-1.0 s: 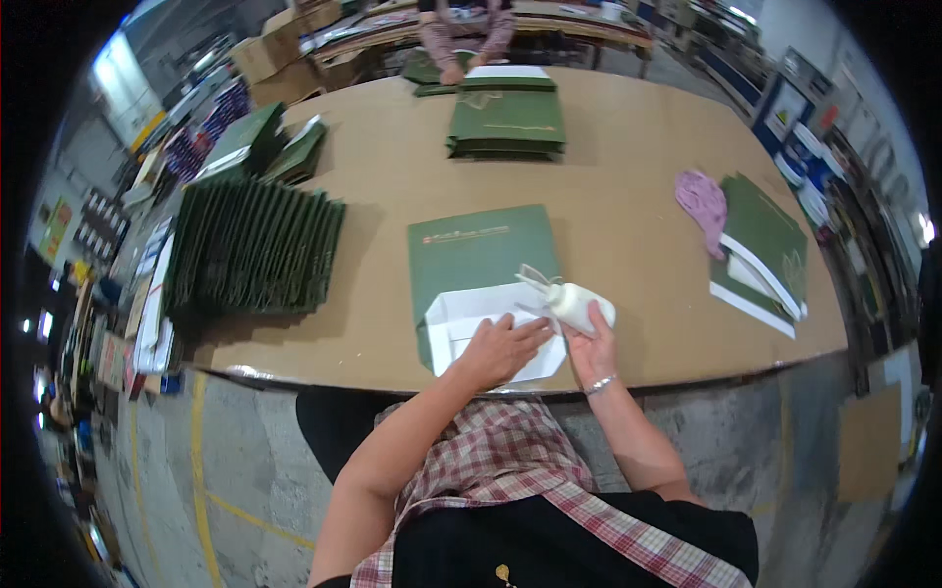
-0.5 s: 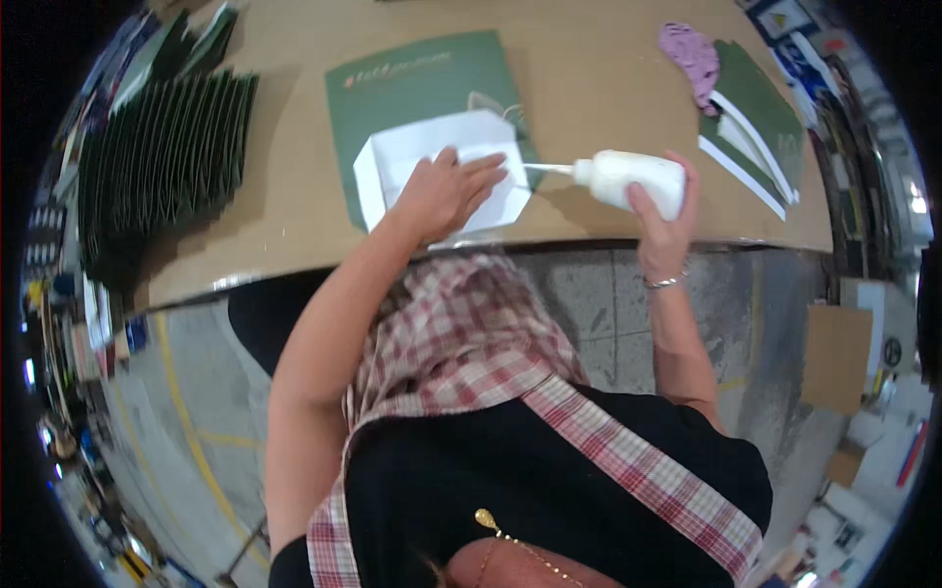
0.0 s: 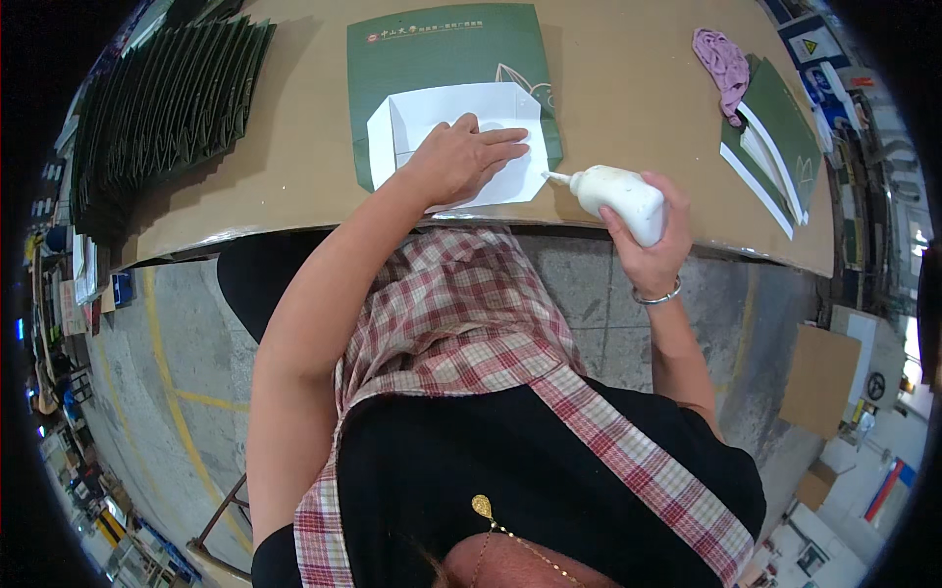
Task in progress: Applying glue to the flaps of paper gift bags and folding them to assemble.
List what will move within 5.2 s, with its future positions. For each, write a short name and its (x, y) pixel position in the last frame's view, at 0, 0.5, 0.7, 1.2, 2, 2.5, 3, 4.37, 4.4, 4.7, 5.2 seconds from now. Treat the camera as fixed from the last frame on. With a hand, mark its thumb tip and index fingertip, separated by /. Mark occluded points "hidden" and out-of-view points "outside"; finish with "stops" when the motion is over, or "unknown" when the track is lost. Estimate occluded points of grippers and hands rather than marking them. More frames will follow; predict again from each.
white glue squeeze bottle: (618, 200) (605, 202) (598, 213) (601, 208) (506, 202) (536, 191) (723, 165) (683, 165) stops
green paper gift bag with white flaps: (452, 106) (451, 106) (453, 105) (452, 106) (454, 106) (457, 108) (454, 101) (467, 136) (467, 138) (467, 132) (469, 114)
left hand: (499, 162)/(520, 149) (500, 158)/(520, 147) (502, 157)/(523, 146) (501, 158)/(520, 146) (506, 150)/(525, 147) (511, 151)/(527, 150) (507, 153)/(528, 145) (390, 242)/(391, 194) (391, 242)/(390, 197) (390, 230)/(377, 220) (405, 203)/(420, 170)
right hand: (603, 208)/(645, 176) (596, 210)/(629, 178) (589, 221)/(622, 189) (589, 216)/(621, 181) (492, 217)/(507, 171) (528, 200)/(546, 153) (713, 178)/(726, 126) (561, 235)/(548, 177) (561, 235)/(549, 177) (559, 226)/(547, 179) (548, 183)/(562, 160)

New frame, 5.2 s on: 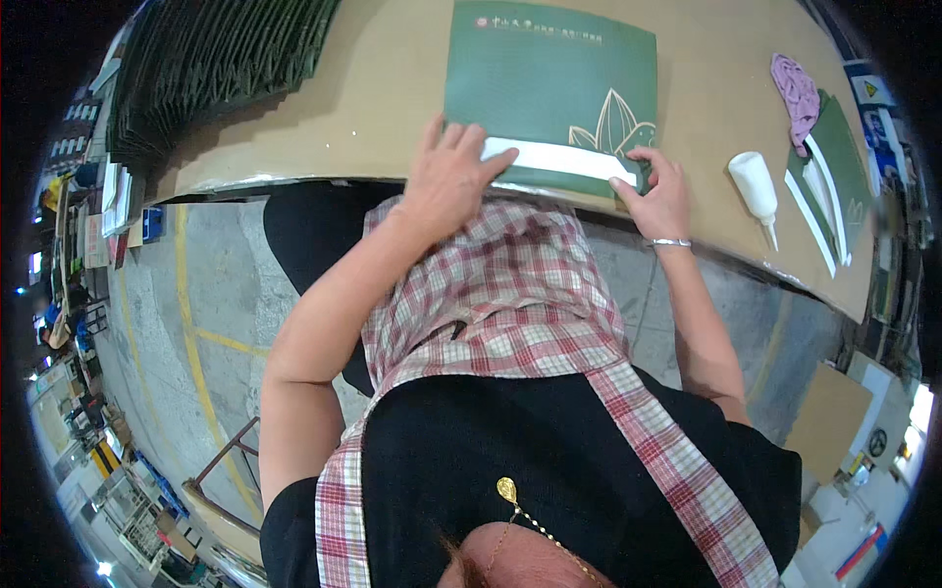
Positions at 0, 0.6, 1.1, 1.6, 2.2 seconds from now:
green paper gift bag with white flaps: (552, 100) (564, 94) (534, 76) (522, 82) (519, 78)
left hand: (475, 177)/(494, 147) (572, 201)/(580, 148) (537, 187)/(547, 135) (524, 183)/(537, 135) (520, 172)/(533, 132)
right hand: (619, 182)/(635, 163) (637, 167)/(653, 139) (606, 149)/(616, 107) (600, 148)/(603, 106) (587, 143)/(593, 97)

